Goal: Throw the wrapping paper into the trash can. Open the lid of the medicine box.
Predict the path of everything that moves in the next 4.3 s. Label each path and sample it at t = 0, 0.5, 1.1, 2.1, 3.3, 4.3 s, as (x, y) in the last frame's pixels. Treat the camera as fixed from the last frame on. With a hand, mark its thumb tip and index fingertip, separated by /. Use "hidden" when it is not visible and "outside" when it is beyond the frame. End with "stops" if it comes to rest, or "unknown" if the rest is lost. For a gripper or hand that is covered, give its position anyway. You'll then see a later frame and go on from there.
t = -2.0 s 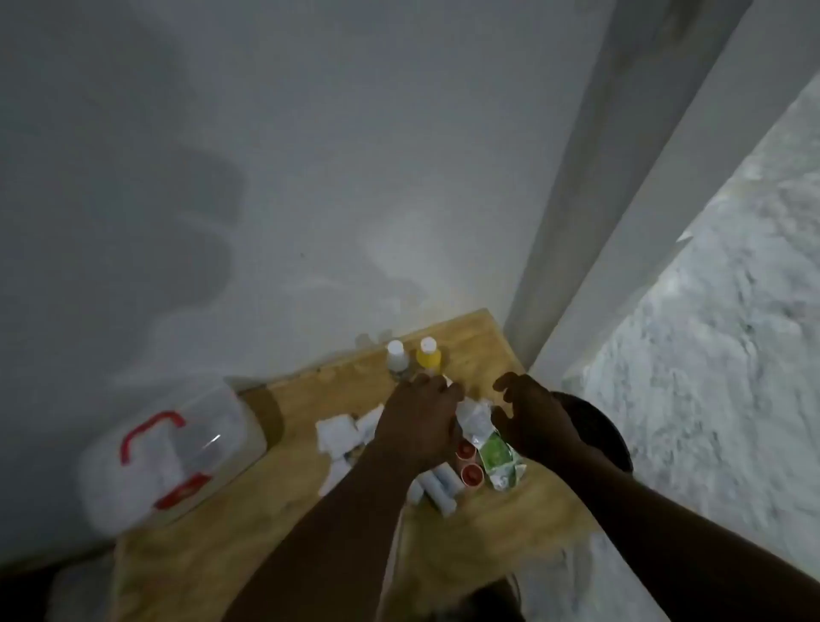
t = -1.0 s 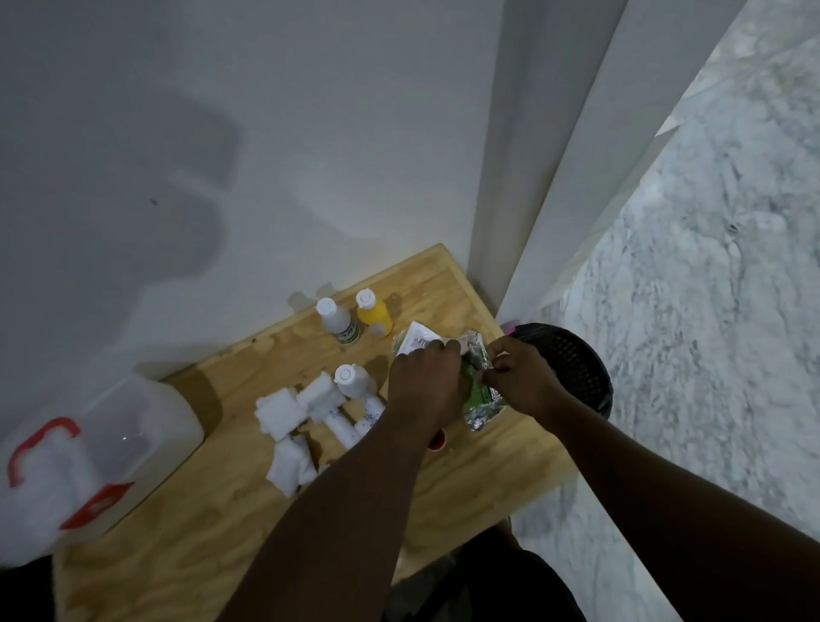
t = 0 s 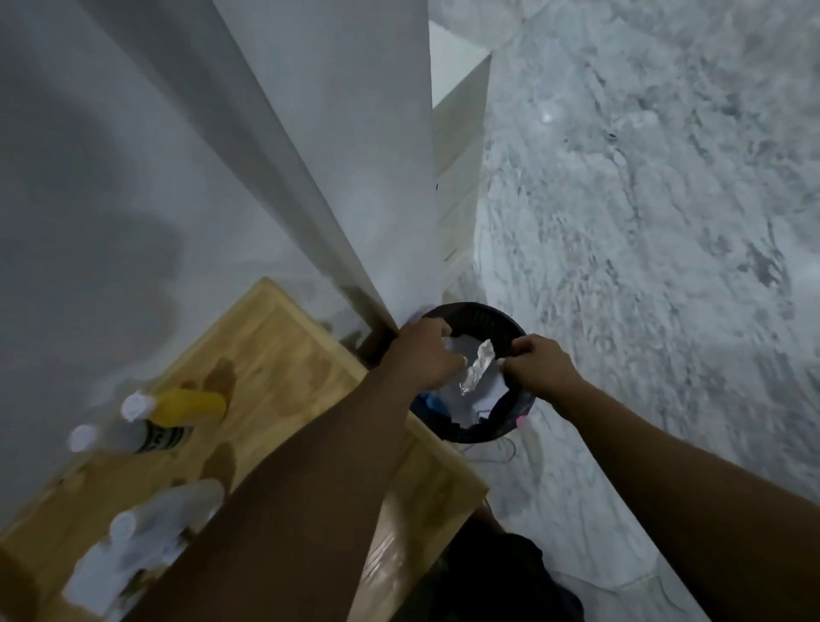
left hand: (465, 358)/(448, 331) (340, 341)/(331, 307) outside outside outside outside
right hand: (501, 361)/(510, 357) (359, 292)/(366, 282) outside outside outside outside

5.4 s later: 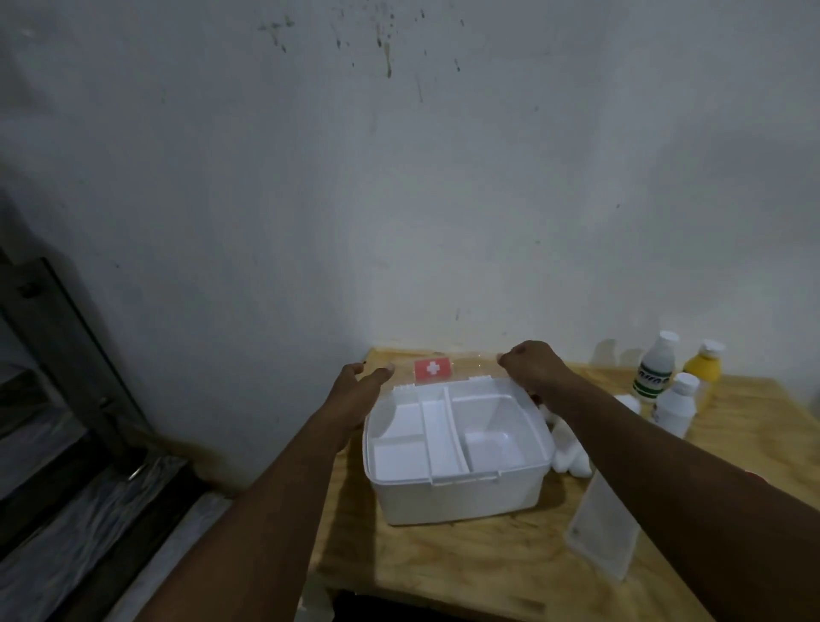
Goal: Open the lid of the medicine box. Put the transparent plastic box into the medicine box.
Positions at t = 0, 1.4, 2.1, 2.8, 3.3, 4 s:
flat transparent plastic box: (605, 526) (580, 538) (484, 419) (484, 431) hidden hidden
left hand: (390, 362)/(365, 363) (373, 424)/(371, 403) (373, 418)/(373, 401) (375, 415)/(377, 400) (374, 411)/(375, 397) (373, 407)/(373, 394)
right hand: (500, 357)/(509, 374) (560, 522)/(576, 472) (466, 403)/(475, 373) (481, 413)/(491, 399) (454, 356)/(467, 401) (436, 358)/(430, 401)

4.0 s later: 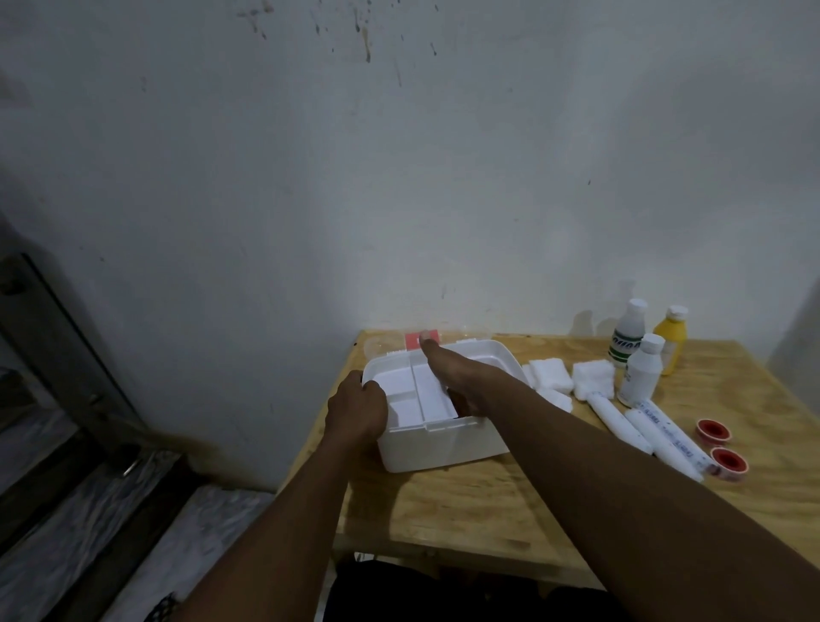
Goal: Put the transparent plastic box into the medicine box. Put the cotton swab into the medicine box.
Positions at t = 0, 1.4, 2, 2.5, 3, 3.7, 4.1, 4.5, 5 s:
white first aid box with clear lid: (442, 410) (462, 401) (461, 400) (455, 405) (454, 404) (467, 397) stops
cotton swab packet: hidden hidden (561, 337) (438, 384) hidden hidden hidden hidden hidden
white gauze pad: (550, 375) (550, 375) (550, 375) (550, 375) (550, 375) (550, 375) (556, 377) (553, 376) (545, 312)
white gauze pad: (556, 400) (556, 400) (556, 400) (556, 400) (556, 400) (556, 400) (552, 411) (574, 402) (583, 346)
left hand: (366, 379)/(365, 368) (380, 373)/(377, 361) (381, 372)/(378, 363) (380, 371)/(377, 365) (382, 370)/(380, 367) (462, 340)/(453, 317) (548, 350)/(548, 338) (546, 368)/(546, 355) (555, 317)/(543, 315)
right hand: (424, 330)/(419, 374) (539, 427)/(550, 394) (550, 359)/(562, 327) (436, 372)/(438, 373) (439, 393)/(439, 393) (588, 363)/(586, 367) (557, 413)/(566, 403) (582, 408)/(583, 398) (593, 359)/(592, 346)

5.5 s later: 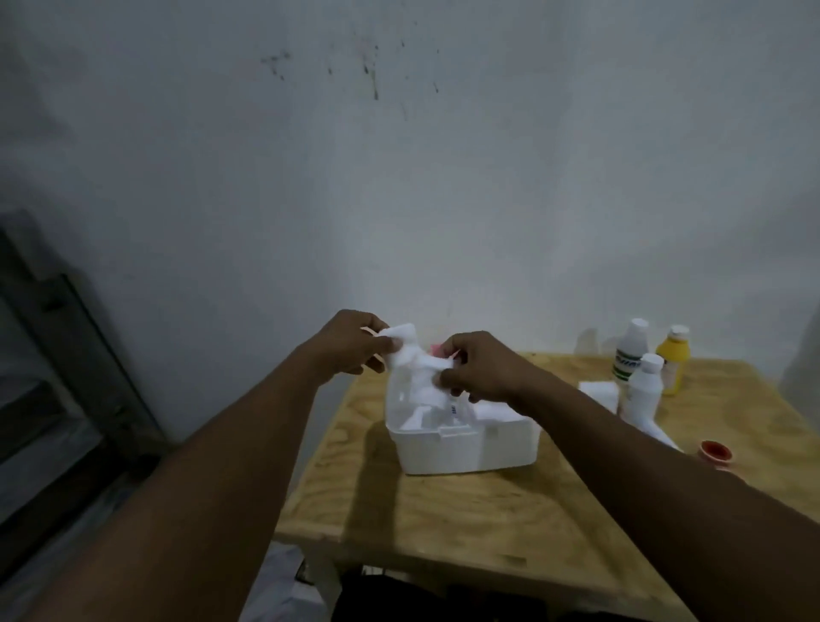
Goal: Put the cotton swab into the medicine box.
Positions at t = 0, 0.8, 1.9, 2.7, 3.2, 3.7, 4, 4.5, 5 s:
white gauze pad: (401, 342) (415, 377) (397, 387) hidden hidden hidden hidden hidden hidden
white gauze pad: (430, 382) (418, 411) (392, 427) hidden hidden hidden hidden hidden hidden
white gauze pad: (545, 388) (545, 388) (548, 390) (416, 339) (413, 373) (412, 374) (411, 373) (418, 375) (425, 377)
white gauze pad: (598, 395) (598, 395) (580, 400) (440, 361) (408, 406) (407, 404) (405, 401) (413, 403) (421, 404)
left hand: (400, 343)/(390, 344) (413, 379)/(397, 357) (539, 371)/(539, 365) (416, 334)/(403, 332) (414, 383)/(402, 376) (412, 381)/(400, 373) (412, 373)/(397, 364) (475, 332)/(460, 318) (700, 448)/(704, 432)
right hand: (440, 381)/(438, 370) (427, 383)/(430, 371) (589, 438)/(595, 412) (452, 362)/(456, 354) (418, 397)/(427, 385) (413, 403)/(421, 385) (414, 388)/(416, 380) (537, 346)/(536, 343) (730, 481)/(735, 470)

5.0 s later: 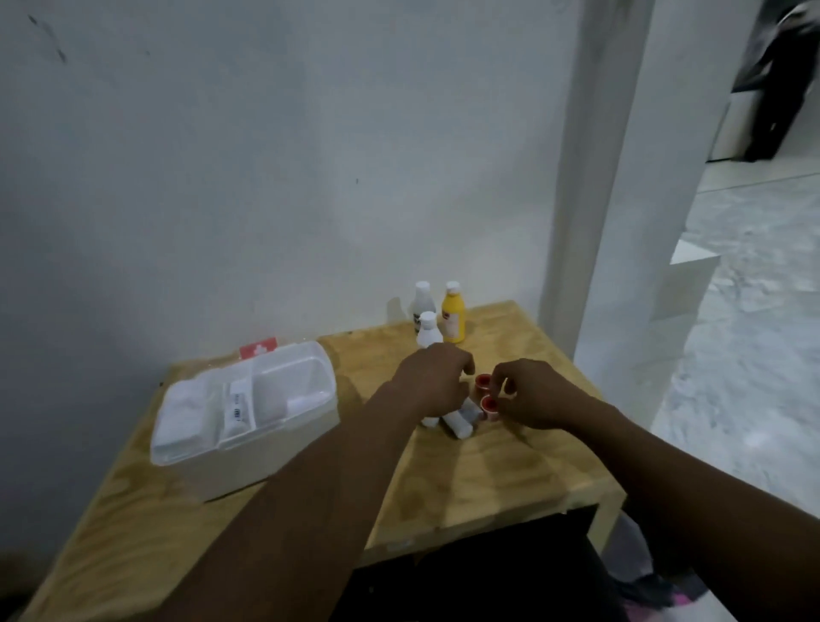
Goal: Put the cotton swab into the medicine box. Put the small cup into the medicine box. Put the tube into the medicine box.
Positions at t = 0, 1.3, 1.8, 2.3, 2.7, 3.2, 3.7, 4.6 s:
white first aid box with clear lid: (246, 421) (246, 421) (246, 421) (246, 421) (246, 421) (265, 419) (322, 397) (327, 402)
small red and white cup: (483, 383) (207, 330) (234, 354) (239, 372) (242, 379) (294, 358) stops
small red and white cup: (489, 405) (248, 330) (237, 394) (235, 395) (237, 394) (295, 373) stops
white tube-shaped roll: (426, 408) (426, 408) (426, 408) (426, 408) (426, 408) hidden hidden (442, 407)
left hand: (467, 384)/(472, 369) (212, 332)/(209, 325) (233, 360)/(235, 353) (236, 370)/(239, 363) (239, 375)/(241, 378) (190, 369)/(184, 379) (250, 344)/(243, 353) (429, 408)/(428, 386)
right hand: (489, 404)/(493, 394) (238, 336)/(242, 335) (232, 391)/(227, 390) (241, 394)/(227, 395) (247, 393)/(233, 394) (324, 358)/(328, 349) (377, 341)/(374, 352) (445, 409)/(460, 398)

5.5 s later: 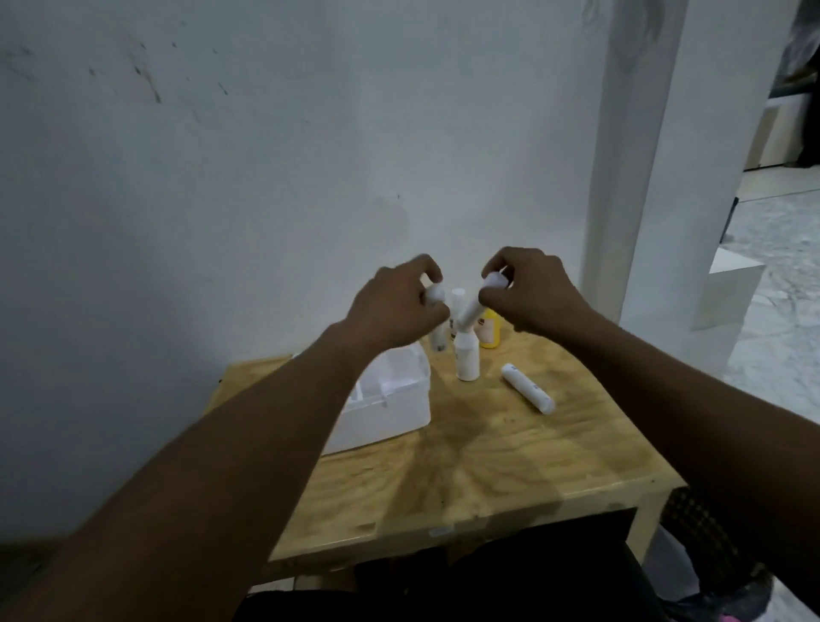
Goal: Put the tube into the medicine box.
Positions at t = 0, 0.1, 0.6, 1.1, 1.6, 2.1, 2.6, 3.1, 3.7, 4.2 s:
white tube-shaped roll: (437, 317) (399, 312) (375, 378) (371, 384) (373, 383) (374, 385) hidden hidden hidden hidden
white tube-shaped roll: (482, 300) (449, 297) (390, 373) (381, 380) (382, 379) (382, 382) hidden hidden hidden hidden
white tube-shaped roll with blue print: (528, 389) (528, 389) (528, 389) (528, 389) (528, 389) (528, 389) (528, 389) (517, 381) (409, 341) (405, 381)
white plastic bottle: (466, 353) (466, 353) (466, 353) (466, 353) (466, 353) (466, 353) (466, 353) (466, 351) (367, 325) (372, 381)
left hand: (445, 310)/(440, 289) (400, 299)/(400, 284) (380, 386)/(377, 367) (367, 382)/(369, 376) (369, 381)/(371, 375) (368, 377)/(370, 369) (445, 336)/(441, 304) (471, 333)/(473, 323) (371, 300)/(364, 290) (383, 366)/(378, 360)
right hand: (484, 292)/(484, 281) (454, 290)/(453, 276) (395, 380)/(396, 362) (379, 390)/(382, 362) (381, 384)/(384, 355) (385, 378)/(389, 352) (500, 348)/(504, 338) (506, 370)/(506, 353) (398, 340)/(402, 321) (397, 378)/(397, 378)

